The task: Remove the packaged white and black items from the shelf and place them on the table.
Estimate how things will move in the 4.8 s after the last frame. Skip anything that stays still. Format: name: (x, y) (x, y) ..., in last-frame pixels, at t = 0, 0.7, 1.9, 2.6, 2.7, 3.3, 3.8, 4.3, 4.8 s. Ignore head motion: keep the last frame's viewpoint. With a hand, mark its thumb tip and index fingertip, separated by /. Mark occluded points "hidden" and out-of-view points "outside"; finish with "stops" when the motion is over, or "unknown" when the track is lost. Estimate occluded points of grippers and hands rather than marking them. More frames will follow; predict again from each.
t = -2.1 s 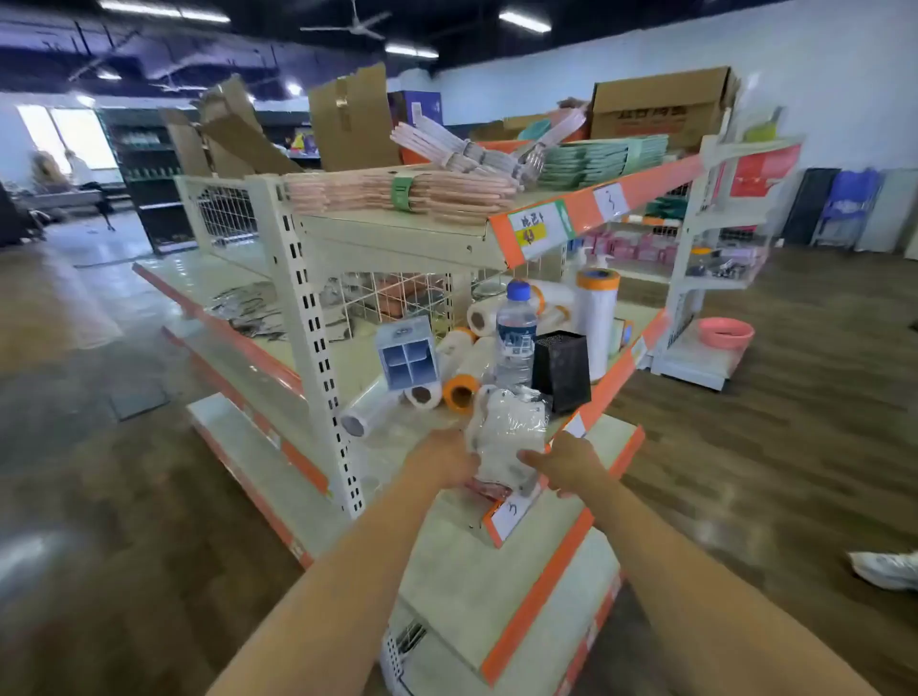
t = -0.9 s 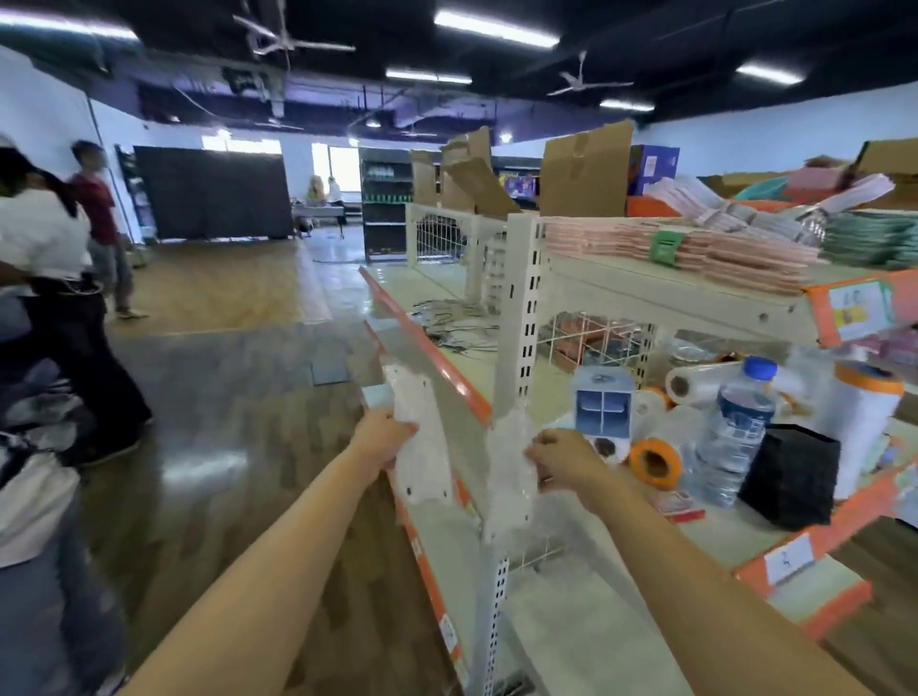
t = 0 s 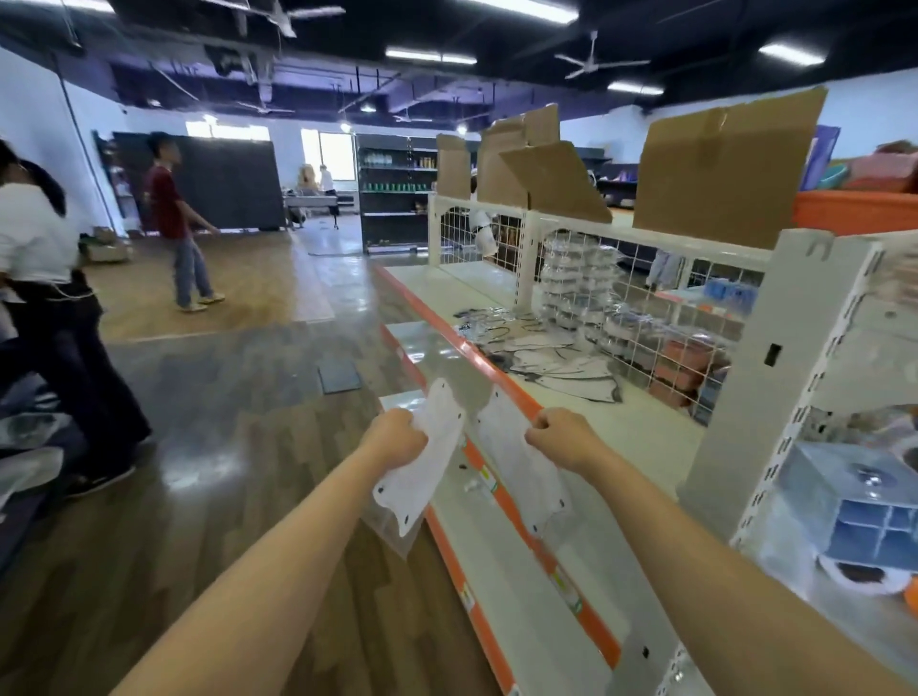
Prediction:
white-backed beige mask packet: (422, 462) (393, 374) (362, 298) (361, 286) (367, 284) (403, 267) (440, 269) (460, 285) (472, 298)
white-backed black mask packet: (524, 462) (464, 365) (403, 299) (391, 285) (396, 280) (430, 266) (457, 275) (465, 286) (468, 308)
left hand: (420, 431)/(414, 424) (390, 353)/(389, 353) (357, 287)/(359, 284) (356, 272)/(364, 270) (361, 270)/(368, 270) (400, 255)/(406, 255) (442, 259)/(446, 259) (466, 274)/(470, 274) (478, 289)/(480, 289)
right hand: (532, 433)/(541, 438) (475, 350)/(475, 351) (413, 296)/(414, 291) (403, 282)/(402, 279) (410, 277)/(407, 273) (441, 263)/(439, 261) (471, 274)/(467, 272) (478, 286)/(473, 283) (478, 306)/(476, 306)

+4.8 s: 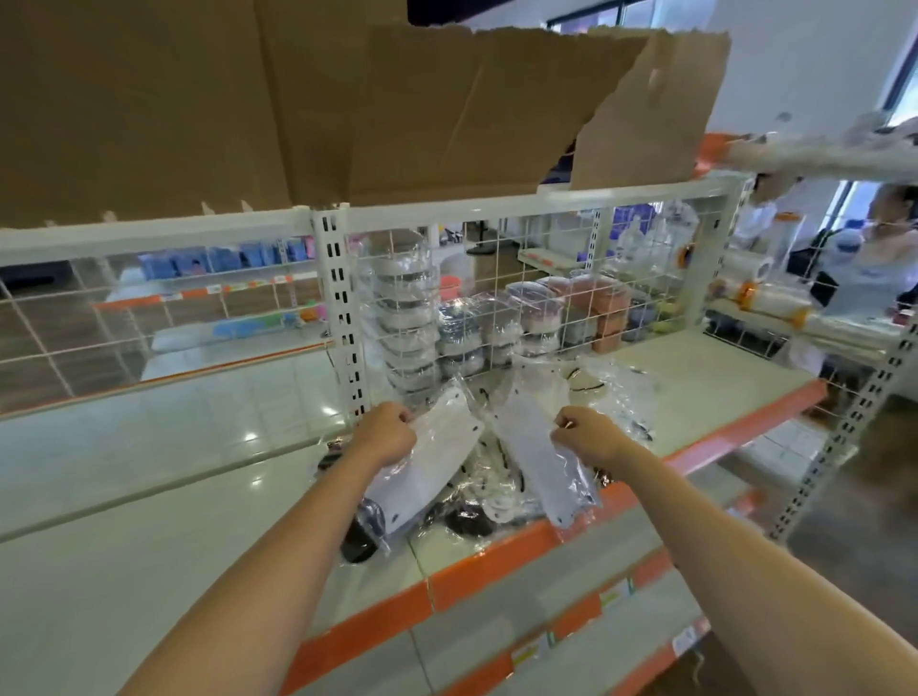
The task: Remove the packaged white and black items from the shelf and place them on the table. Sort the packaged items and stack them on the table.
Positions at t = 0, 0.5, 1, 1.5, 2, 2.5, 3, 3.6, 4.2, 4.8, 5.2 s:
white-backed beige mask packet: (426, 462) (463, 412) (500, 393) (501, 440) (497, 438) hidden hidden hidden hidden hidden hidden
white-backed black mask packet: (545, 459) (553, 399) (554, 400) (552, 417) (561, 411) stops
stack of beige masks with black loops: hidden hidden hidden (430, 464) (430, 464) (455, 452) (494, 440) (422, 483) (345, 485) (311, 489) (215, 484)
left hand: (398, 437)/(410, 430) (445, 391)/(448, 382) (501, 370)/(498, 362) (500, 432)/(480, 418) (481, 443)/(475, 431) (450, 457)/(434, 443) (473, 406)/(465, 415) (392, 464)/(404, 465) (335, 481)/(333, 475) (280, 438)/(320, 454) (231, 500)/(208, 481)
right hand: (557, 434)/(559, 438) (568, 375)/(573, 374) (566, 363)/(571, 372) (565, 423)/(552, 423) (580, 415)/(584, 387) (519, 439)/(531, 427) (496, 420)/(497, 420) (494, 388)/(500, 386) (419, 471)/(442, 471) (343, 485)/(348, 480) (236, 508)/(238, 491)

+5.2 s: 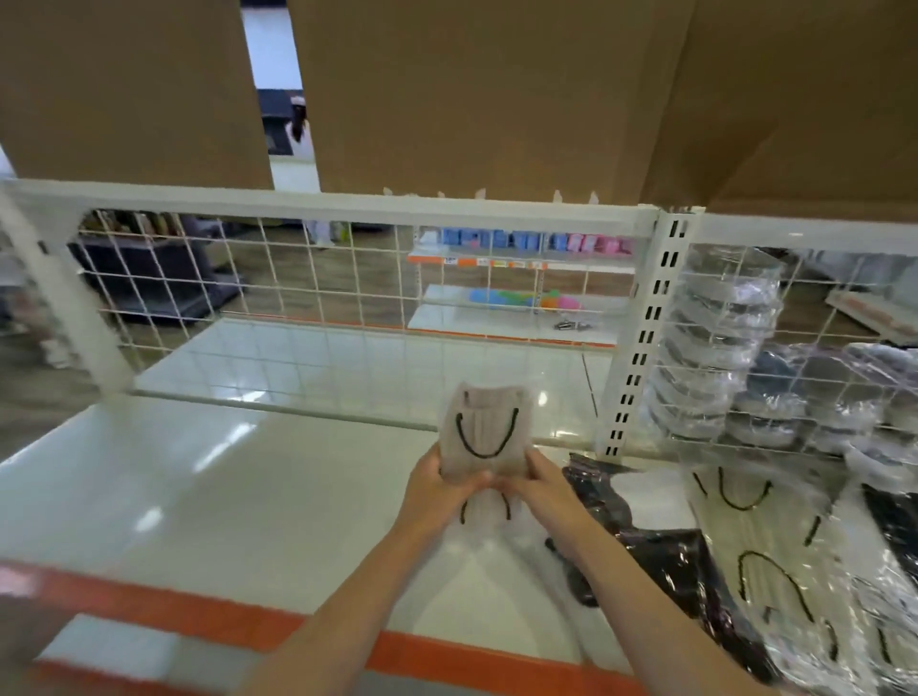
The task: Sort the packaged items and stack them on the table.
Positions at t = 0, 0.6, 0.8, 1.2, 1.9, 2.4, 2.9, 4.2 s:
stack of beige masks with black loops: (485, 456) (402, 456) (420, 500) (408, 489) (300, 451) (290, 445) stops
stack of beige masks with black loops: (760, 552) (760, 552) (760, 552) (760, 552) (760, 552) (760, 552) (760, 552) (731, 511)
left hand: (492, 477)/(477, 449) (400, 461)/(394, 452) (345, 514)/(308, 483) (367, 511)/(330, 453) (234, 447)/(227, 422) (227, 437)/(232, 444) (345, 458)/(349, 457) (752, 493)/(723, 521)
right hand: (492, 486)/(496, 470) (462, 491)/(481, 492) (488, 501)/(490, 507) (476, 496)/(467, 492) (334, 461)/(345, 455) (332, 452)/(347, 438) (409, 471)/(422, 455) (791, 534)/(796, 542)

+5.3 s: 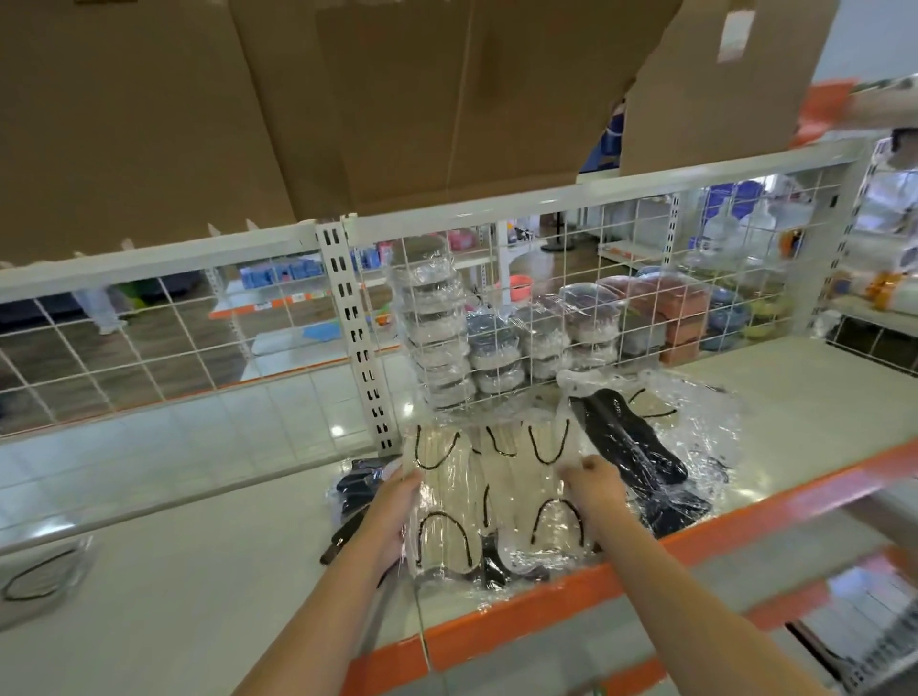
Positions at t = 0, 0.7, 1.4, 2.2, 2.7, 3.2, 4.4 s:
stack of beige masks with black loops: (442, 502) (413, 513) (427, 524) (410, 534) (315, 511) (230, 523) (241, 537)
left hand: (423, 468)/(416, 462) (400, 479)/(397, 493) (409, 498)/(409, 492) (380, 503)/(389, 504) (274, 502)/(281, 485) (191, 525)/(191, 524) (96, 564)/(62, 582)
right hand: (564, 475)/(570, 481) (518, 480)/(554, 474) (493, 487)/(531, 462) (457, 484)/(465, 472) (309, 520)/(327, 487) (221, 567)/(238, 553) (242, 531)/(240, 527)

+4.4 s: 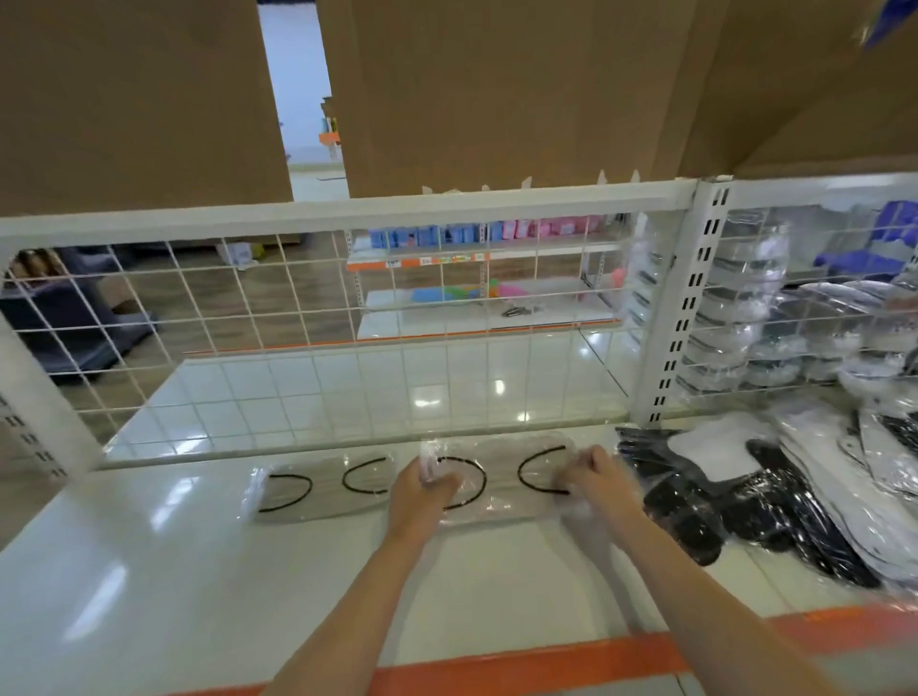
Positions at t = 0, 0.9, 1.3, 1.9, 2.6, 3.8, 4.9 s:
stack of beige masks with black loops: (498, 478) (326, 497) stops
stack of white mask packets: (839, 481) (839, 481) (839, 481) (839, 481) (839, 481) (839, 481) (736, 464)
left hand: (456, 476)/(438, 486) (283, 542)/(284, 550) (408, 495)/(398, 496) (656, 480)/(644, 477) (794, 481)/(792, 493) (815, 484)/(817, 493) (780, 456)/(751, 443)
right hand: (566, 474)/(574, 471) (377, 491)/(384, 469) (457, 486)/(461, 460) (726, 479)/(722, 459) (865, 503)/(873, 484) (867, 486)/(851, 473) (845, 452)/(829, 480)

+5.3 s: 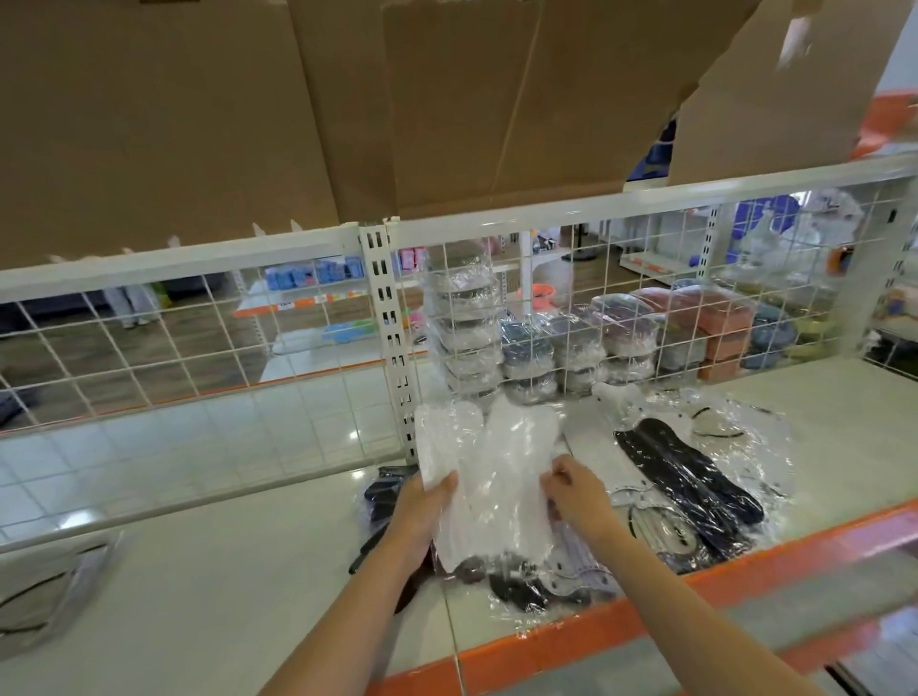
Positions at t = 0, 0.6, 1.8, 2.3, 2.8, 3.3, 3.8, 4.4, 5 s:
stack of white mask packets: (462, 485) (471, 514) (457, 521) (453, 513) (430, 513) (385, 538) (346, 553) (300, 517) (224, 520)
single white mask packet: (462, 469) (462, 469) (462, 469) (462, 469) (462, 469) (462, 469) (452, 465) (309, 520) (230, 520)
left hand: (458, 474)/(458, 468) (462, 493)/(462, 482) (441, 491)/(450, 494) (452, 485)/(461, 485) (422, 494)/(424, 487) (377, 521)/(379, 513) (332, 537)/(337, 532) (289, 476)/(309, 480) (206, 497)/(211, 482)
right hand: (548, 478)/(546, 482) (525, 481)/(520, 486) (560, 480)/(562, 476) (460, 505)/(447, 509) (599, 503)/(594, 493) (485, 492)/(481, 477) (432, 477)/(439, 491) (304, 451)/(278, 471) (243, 536)/(248, 506)

